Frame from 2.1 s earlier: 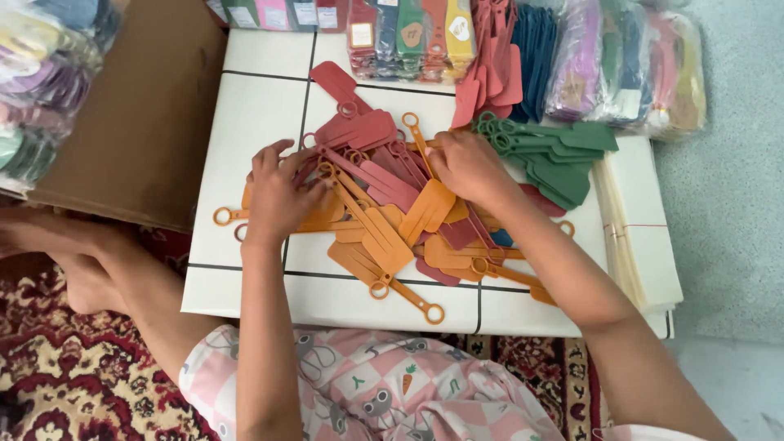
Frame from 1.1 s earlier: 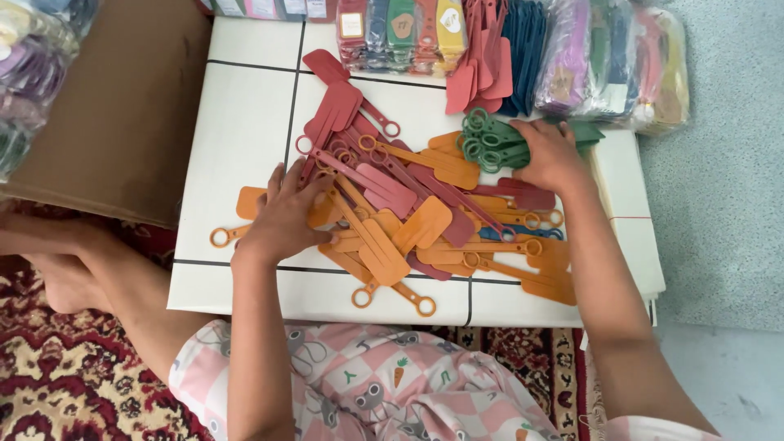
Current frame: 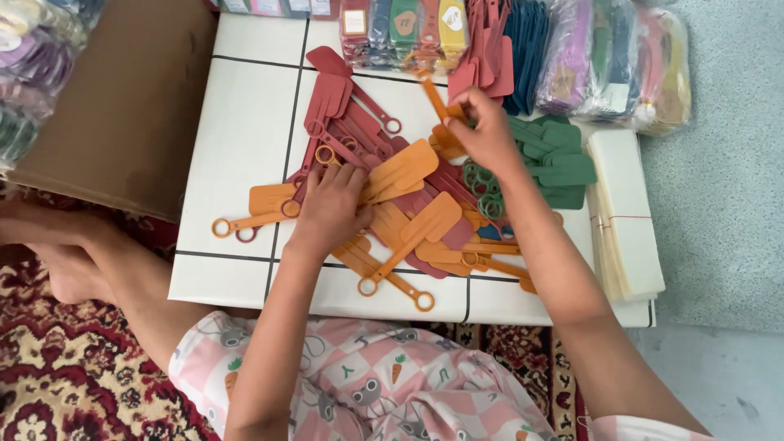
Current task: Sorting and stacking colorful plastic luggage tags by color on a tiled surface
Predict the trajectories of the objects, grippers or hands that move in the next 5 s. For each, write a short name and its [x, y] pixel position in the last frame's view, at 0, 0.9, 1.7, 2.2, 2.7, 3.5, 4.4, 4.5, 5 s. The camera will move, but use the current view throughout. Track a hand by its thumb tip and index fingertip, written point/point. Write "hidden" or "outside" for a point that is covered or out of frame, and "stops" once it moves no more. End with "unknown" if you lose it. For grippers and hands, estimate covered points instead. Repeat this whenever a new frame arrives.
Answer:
bundle of orange tags: [446, 123] [443, 202] [459, 183] [456, 151] [499, 113] [482, 136] [448, 168] [447, 162] [365, 179]
pair of orange tags: [390, 175] [382, 84] hidden hidden hidden hidden hidden hidden hidden
pair of orange tags: [263, 211] [263, 211] [261, 226] [334, 177] [354, 134] hidden hidden hidden hidden
left hand: [369, 212]/[362, 183] [384, 83]/[398, 100] [310, 257]/[323, 208] [340, 188]/[338, 173] [342, 124]/[345, 120] [383, 209]/[390, 193] [411, 199]/[437, 203] [405, 194]/[432, 185] [412, 201]/[391, 169]
right hand: [449, 118]/[450, 109] [433, 179]/[427, 168] [443, 151]/[447, 143] [405, 182]/[414, 153] [488, 94]/[490, 99] [478, 109]/[465, 110] [417, 149]/[408, 151] [413, 144]/[408, 148] [355, 197]/[340, 157]

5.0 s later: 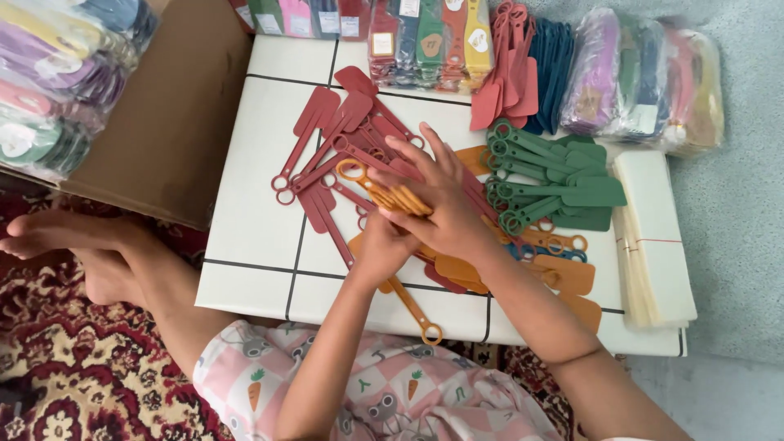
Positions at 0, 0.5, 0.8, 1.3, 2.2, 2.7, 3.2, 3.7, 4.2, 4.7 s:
bundle of orange tags: [392, 196] [324, 192] [320, 198] [387, 230] [337, 204] [336, 206] [336, 203] [342, 206] [326, 209] [362, 215]
pile of dark red tags: [355, 149] [355, 149] [355, 149] [355, 149] [365, 171] [378, 167] stops
orange plastic tag: [404, 296] [392, 287] [404, 295] [426, 252] hidden hidden hidden hidden hidden hidden
left hand: [437, 219]/[417, 187] [338, 175]/[333, 167] [315, 177]/[322, 183] [423, 224]/[427, 221] [356, 189]/[361, 178] [351, 195]/[354, 185] [354, 194]/[358, 183] [361, 197]/[364, 188] [329, 185]/[334, 188] [358, 189]/[373, 184]
right hand: [382, 213]/[369, 175] [395, 307]/[409, 288] [457, 328]/[444, 308] [451, 224]/[444, 189] [386, 224]/[394, 210] [418, 218]/[426, 197] [425, 234]/[429, 223] [437, 215]/[429, 207] [423, 177]/[420, 175] [431, 185]/[416, 155]

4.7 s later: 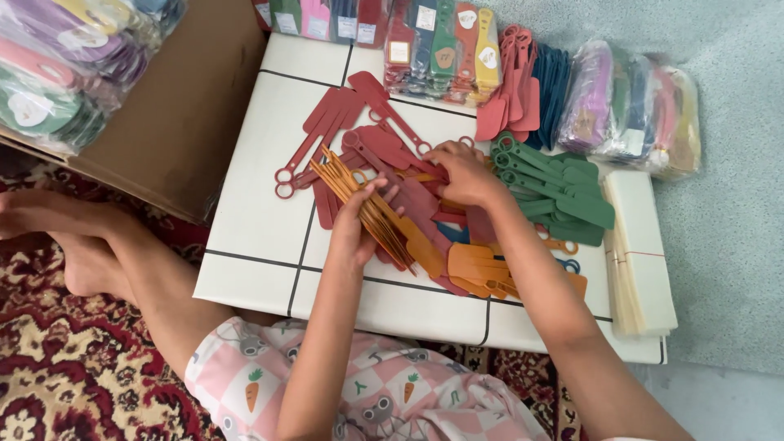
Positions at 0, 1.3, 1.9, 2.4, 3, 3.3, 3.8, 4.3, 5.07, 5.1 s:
pile of dark red tags: [390, 165] [376, 154] [369, 154] [371, 156] [371, 156] [371, 156] [382, 161] [391, 159] [400, 152] [400, 152]
orange plastic tag: hidden hidden [394, 142] [397, 140] [414, 119] [408, 199] [416, 208] hidden hidden hidden
left hand: [373, 188]/[387, 184] [364, 179]/[366, 171] [374, 183]/[380, 175] [375, 185]/[380, 180] [379, 185]/[387, 179] [364, 179]/[379, 184] [357, 186]/[354, 179] [366, 190]/[365, 182] stops
right hand: [438, 191]/[425, 161] [399, 144]/[390, 142] [390, 141]/[392, 131] [392, 155]/[418, 134] [408, 121]/[410, 117] [422, 207]/[415, 192] [462, 179]/[469, 160] [468, 196]/[447, 203] [490, 203]/[488, 204] [489, 209]/[485, 214]

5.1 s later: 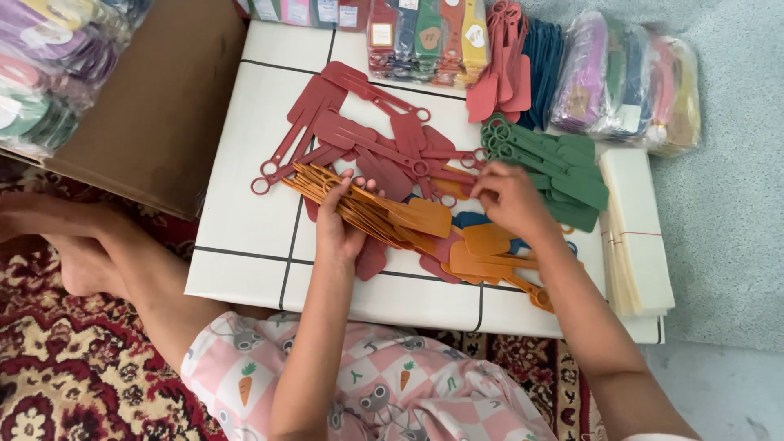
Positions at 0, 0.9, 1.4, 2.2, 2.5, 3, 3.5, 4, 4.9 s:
bundle of orange tags: [370, 208] [359, 210] [369, 216] [370, 211] [368, 210] [361, 209] [364, 210] [363, 212] [348, 211]
small bunch of blue tags: [480, 223] [495, 176] [486, 200] [451, 188] [452, 195] [570, 71] [537, 72] stops
left hand: [349, 181]/[351, 172] [346, 184]/[351, 174] [370, 188]/[380, 166] [369, 186]/[373, 172] [370, 182]/[368, 180] [360, 185]/[360, 165] [358, 186]/[363, 169] [359, 191]/[366, 177] [337, 187]/[340, 176]
right hand: [478, 194]/[474, 200] [494, 179]/[497, 162] [521, 162]/[527, 152] [510, 176]/[503, 156] [492, 186]/[504, 152] [606, 94]/[624, 92] [468, 172]/[460, 174] [449, 191]/[448, 181] [451, 191]/[457, 181]

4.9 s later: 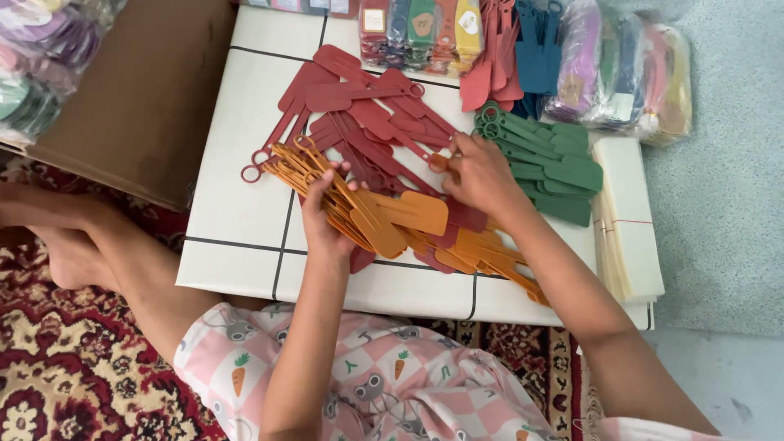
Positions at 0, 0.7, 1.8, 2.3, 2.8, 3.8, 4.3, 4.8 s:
bundle of orange tags: [343, 198] [355, 200] [366, 204] [385, 203] [364, 205] [337, 195] [320, 195] [338, 195]
handful of orange tags: [492, 255] [492, 259] [518, 140] [422, 148] [447, 105] hidden hidden hidden
small bunch of orange tags: hidden hidden [464, 252] [464, 252] [464, 252] [448, 245] [475, 230] [495, 219]
left hand: [332, 174]/[335, 164] [355, 174]/[360, 170] [376, 180]/[371, 166] [417, 198]/[408, 182] [381, 178]/[372, 168] [338, 172]/[342, 156] [305, 165]/[310, 157] [341, 175]/[331, 155]
right hand: [447, 180]/[453, 170] [465, 231]/[450, 194] [529, 150]/[525, 128] [405, 156]/[410, 129] [416, 115]/[425, 95] [445, 245]/[446, 219] [488, 245]/[483, 218] [495, 238]/[503, 209]

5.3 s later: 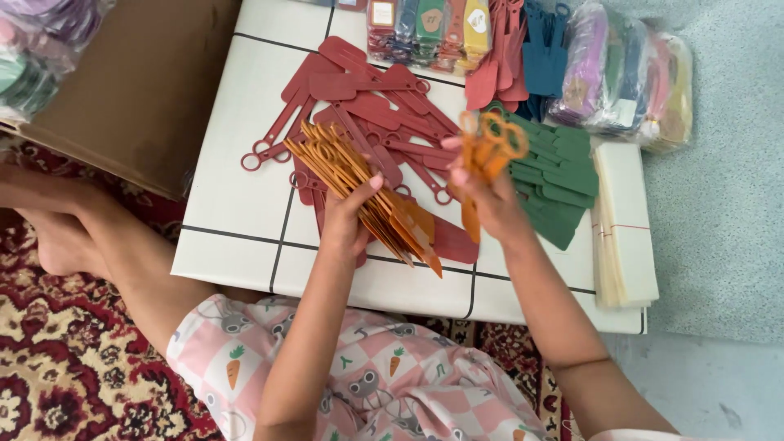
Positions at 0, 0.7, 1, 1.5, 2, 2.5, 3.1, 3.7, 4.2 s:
bundle of orange tags: [364, 194] [363, 182] [361, 178] [344, 188] [296, 185] [318, 153] [411, 100] [422, 97] [419, 97]
pile of green tags: [549, 172] [549, 172] [549, 172] [549, 172] [549, 172] [559, 154] [572, 150] [562, 156] [559, 158]
pile of dark red tags: [374, 123] [374, 123] [374, 123] [374, 123] [370, 148] [391, 176] stops
left hand: [384, 181]/[370, 159] [360, 163]/[361, 152] [347, 158]/[367, 153] [351, 170]/[350, 157] [274, 165]/[288, 161] [298, 129]/[310, 123] [407, 78]/[377, 91] [434, 134]/[417, 71] [413, 183]/[389, 153]
right hand: [453, 175]/[446, 164] [362, 176]/[375, 148] [371, 187]/[387, 143] [402, 161]/[391, 111] [377, 124]/[373, 102] [486, 199]/[472, 167] [497, 178]/[488, 148] [517, 193]/[510, 135] [508, 178]/[495, 159]

